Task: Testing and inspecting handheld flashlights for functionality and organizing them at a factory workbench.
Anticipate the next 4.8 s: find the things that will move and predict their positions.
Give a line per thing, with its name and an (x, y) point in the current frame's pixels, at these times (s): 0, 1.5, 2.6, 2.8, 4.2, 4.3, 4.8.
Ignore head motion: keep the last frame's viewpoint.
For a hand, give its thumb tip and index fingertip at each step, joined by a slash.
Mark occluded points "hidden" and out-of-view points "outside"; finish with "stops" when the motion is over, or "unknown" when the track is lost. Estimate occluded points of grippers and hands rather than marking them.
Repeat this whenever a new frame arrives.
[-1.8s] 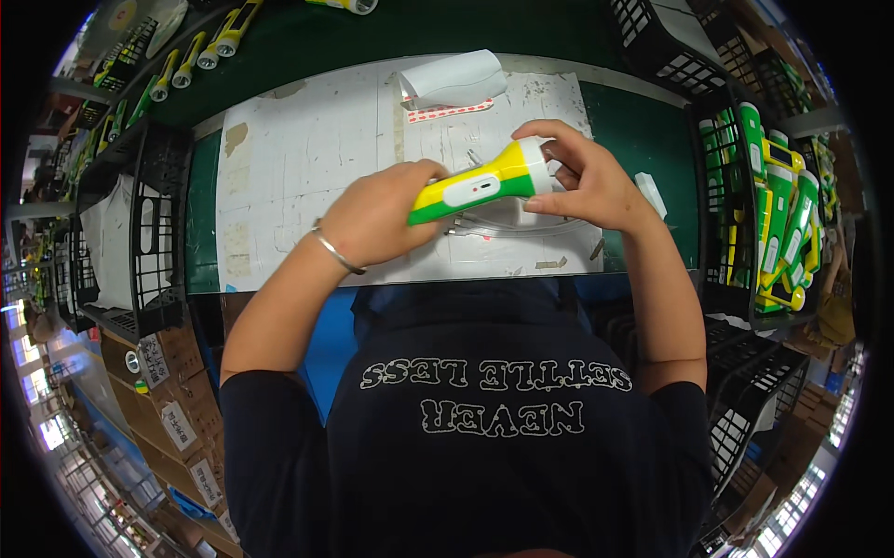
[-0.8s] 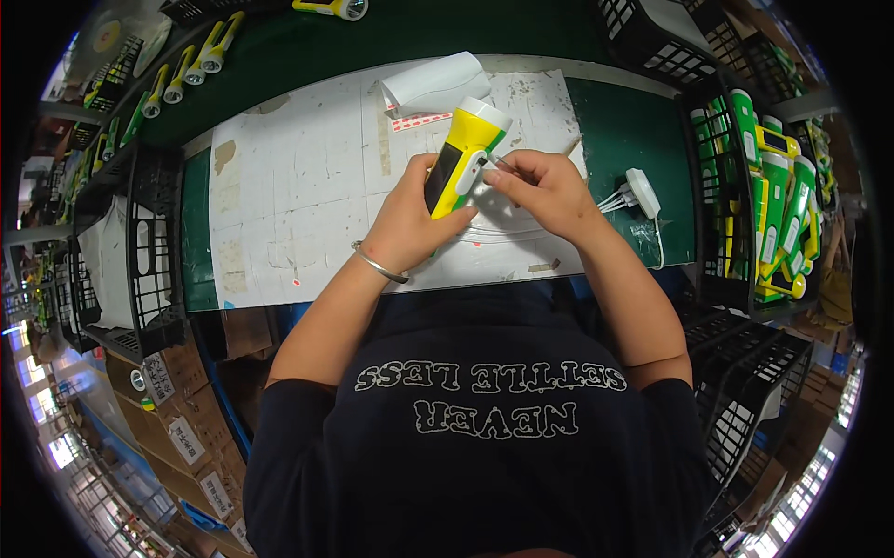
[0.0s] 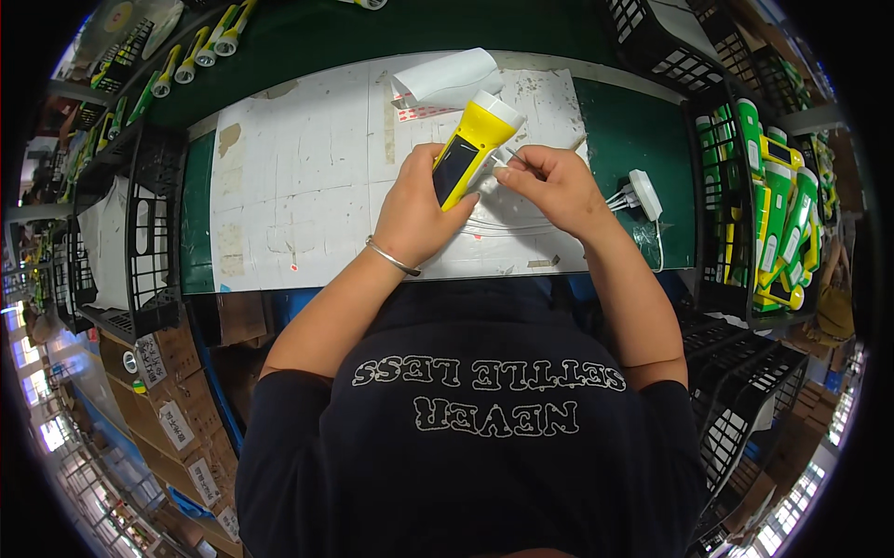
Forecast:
green and yellow flashlight: (474, 149) (489, 222) (478, 205) (476, 212) (482, 226) (480, 208) (455, 183)
left hand: (471, 200)/(445, 154) (493, 267)/(501, 224) (498, 262)/(505, 190) (499, 254)/(490, 176) (481, 210)/(527, 225) (486, 201)/(515, 199) (446, 142)/(478, 164)
right hand: (499, 175)/(511, 184) (528, 150)/(518, 156) (490, 258)/(477, 158) (481, 276)/(456, 169) (543, 143)/(521, 138) (543, 128)/(525, 113) (531, 184)/(516, 165)

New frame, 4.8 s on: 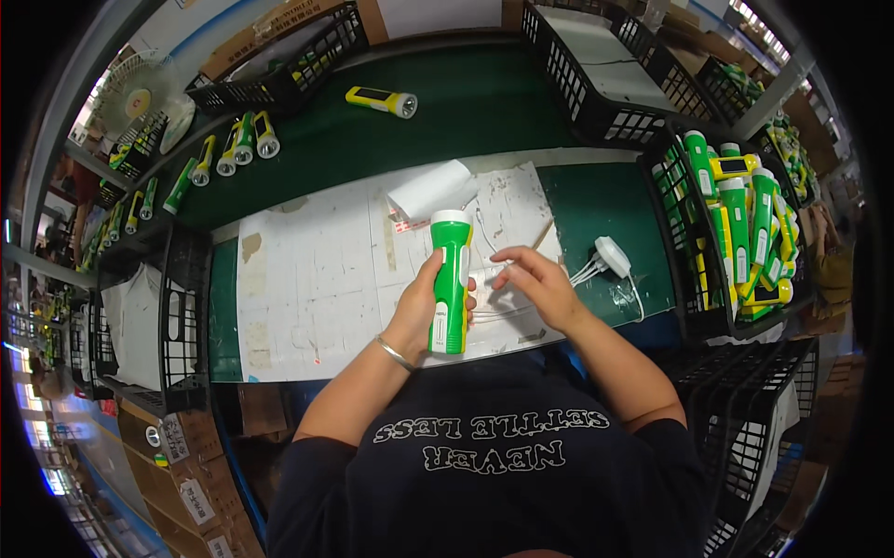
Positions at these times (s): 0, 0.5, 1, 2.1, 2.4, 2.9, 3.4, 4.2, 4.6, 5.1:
green and yellow flashlight: (448, 280) (456, 265) (462, 241) (770, 191) (786, 203) (745, 199) (737, 230) hidden hidden hidden
green and yellow flashlight: (381, 100) (381, 100) (381, 100) (381, 100) (381, 100) (381, 100) (381, 100) (409, 102) (426, 87) (439, 233)
left hand: (435, 248)/(464, 262) (440, 235)/(472, 255) (437, 223)/(479, 222) (448, 190)/(451, 181) (448, 181)/(447, 175) (486, 189)/(489, 180) (471, 197)/(475, 188) (419, 113)/(426, 84) (432, 91)/(425, 71) (439, 191)/(467, 204)
right hand: (507, 272)/(494, 258) (483, 308)/(489, 306) (490, 306)/(500, 290) (769, 214)/(785, 202) (773, 206)/(792, 205) (741, 228)/(759, 209) (753, 244)/(779, 233) (711, 271)/(718, 236) (619, 254)/(622, 225) (523, 290)/(523, 274)

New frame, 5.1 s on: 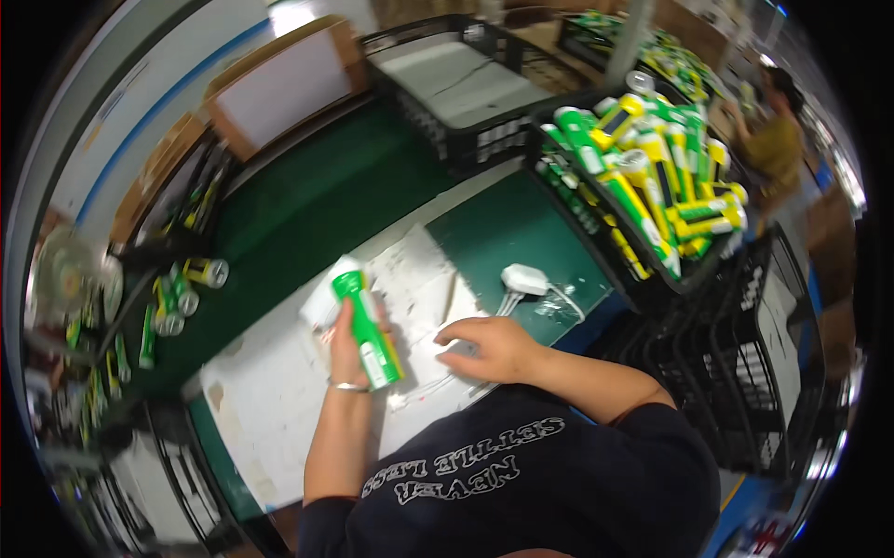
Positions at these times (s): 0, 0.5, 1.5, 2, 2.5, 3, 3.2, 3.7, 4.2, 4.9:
green and yellow flashlight: (365, 324) (367, 355) (363, 385) (359, 384) (350, 352) (367, 343) (360, 339) (373, 343) (325, 339) (678, 163)
white charging cable: (482, 328) (416, 333) (439, 343) (436, 372) (452, 330) (450, 346) (453, 347) (454, 352) (461, 350) (422, 345)
left hand: (341, 296)/(371, 295) (354, 318)/(379, 318) (378, 354)/(376, 338) (366, 420)/(352, 394) (383, 372)/(358, 347) (400, 368)/(368, 339) (389, 366)/(351, 335) (392, 372)/(362, 338) (348, 345)/(329, 326) (269, 281)/(242, 264)
right hand: (445, 358)/(442, 341) (432, 354)/(436, 350) (403, 335)/(416, 319) (423, 361)/(386, 317) (399, 309)/(407, 298) (400, 332)/(407, 335) (401, 333)/(408, 339) (405, 339)/(417, 349) (407, 362)/(413, 339) (675, 196)/(694, 194)

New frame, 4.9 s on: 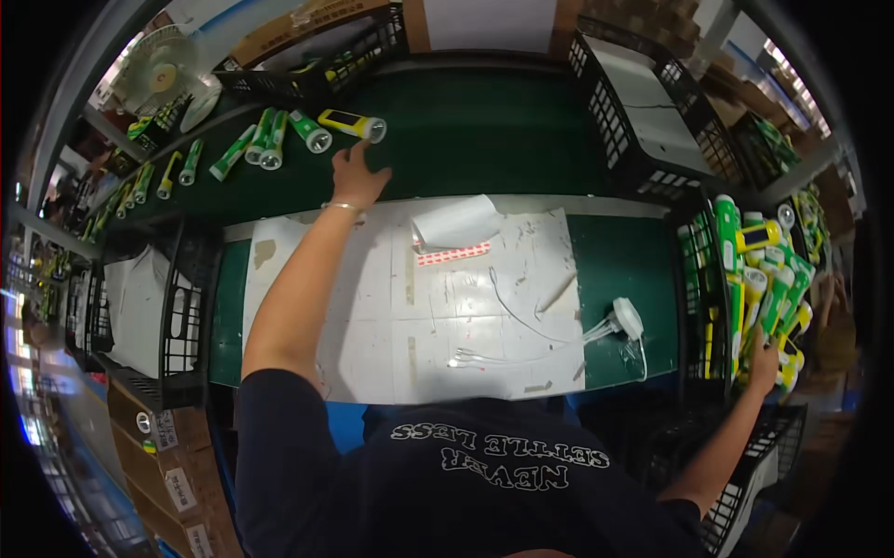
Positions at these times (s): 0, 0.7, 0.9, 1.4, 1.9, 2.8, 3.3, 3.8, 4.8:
green and yellow flashlight: (351, 124) (457, 179) (491, 264) (478, 306) (492, 326) (464, 336) (469, 337) (446, 317) (468, 264)
white charging cable: (534, 329) (534, 329) (534, 329) (552, 354) (553, 352) (524, 340) (518, 353) (543, 331) (551, 331)
left hand: (385, 174)/(365, 143) (409, 127)/(458, 139) (456, 204)/(503, 218) (473, 268)/(495, 283) (485, 286)/(509, 290) (460, 294)/(501, 296) (413, 359)/(419, 329) (460, 336)/(445, 291) (471, 296)/(446, 249)
right hand: (758, 328)/(769, 337) (674, 291)/(671, 268) (495, 311)/(490, 314) (506, 342)/(508, 350) (505, 357)/(518, 355) (529, 294)/(548, 308) (529, 359)/(521, 300) (491, 289)/(505, 277) (502, 318)/(511, 316)

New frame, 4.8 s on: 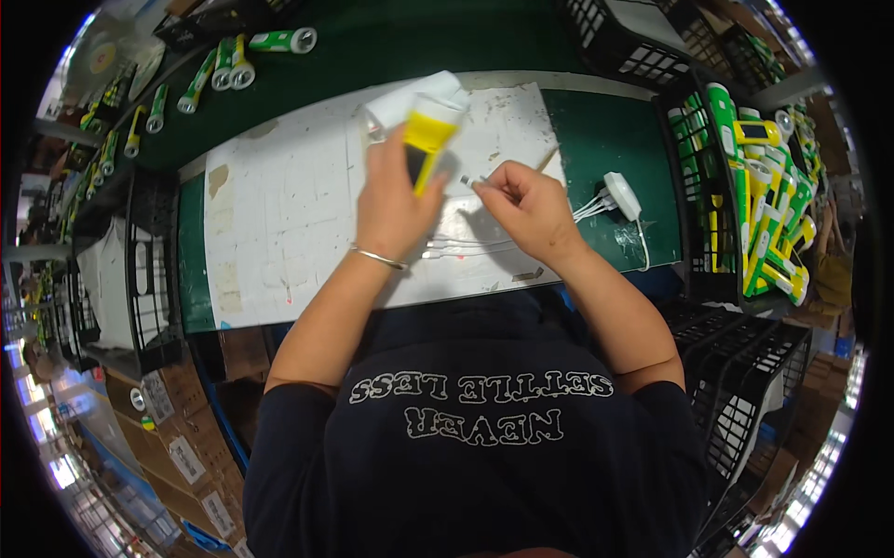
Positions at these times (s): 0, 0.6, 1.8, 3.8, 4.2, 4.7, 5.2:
green and yellow flashlight: (429, 137) (787, 214) hidden hidden hidden hidden hidden
green and yellow flashlight: (284, 42) (284, 42) (466, 128) (427, 177) (428, 184) (468, 167) (470, 175)
white charging cable: (538, 220) (481, 211) (481, 211) (489, 209) (486, 213) (485, 234) (485, 234)
left hand: (438, 175)/(403, 125) (355, 91)/(343, 69) (394, 56)/(417, 35) (404, 141)/(448, 146) (403, 145)/(458, 149) (398, 181)/(429, 155) (450, 240)/(421, 153)
right hand: (477, 193)/(487, 193) (766, 214)/(782, 225) (505, 193)/(486, 168) (483, 181)/(521, 201) (490, 160)/(504, 178) (520, 124)/(494, 125) (492, 164)/(457, 145)

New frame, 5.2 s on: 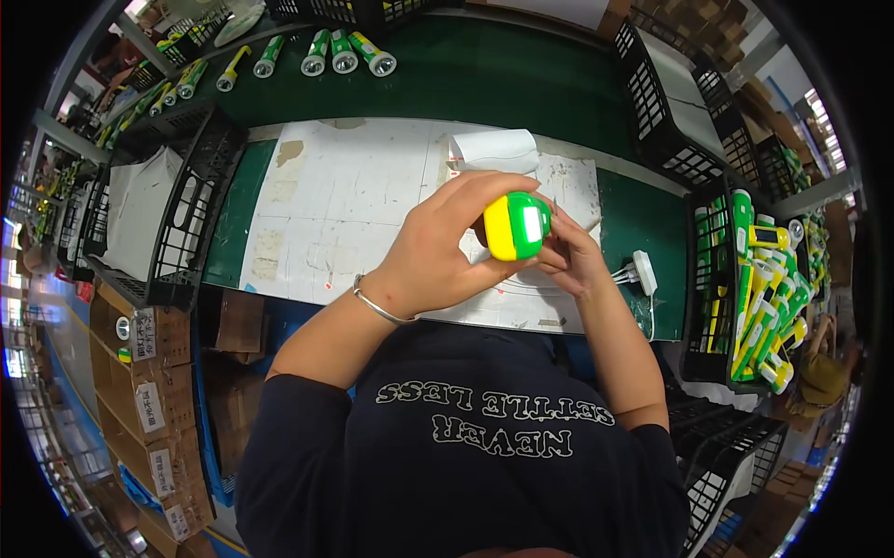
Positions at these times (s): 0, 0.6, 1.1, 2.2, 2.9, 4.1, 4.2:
green and yellow flashlight: (517, 226) (529, 201) (492, 203) (163, 209) (211, 246) (233, 158) (205, 173)
left hand: (521, 263)/(529, 187) (460, 223)/(435, 168) (439, 254)/(406, 198) (263, 421)/(246, 412) (266, 403)/(250, 392) (306, 390)/(289, 370) (263, 381)/(237, 363)
right hand: (552, 217)/(525, 195) (574, 231)/(638, 203) (542, 219)/(583, 166) (202, 228)/(205, 213) (230, 261)/(224, 264) (264, 172)/(276, 172) (250, 193)/(259, 172)

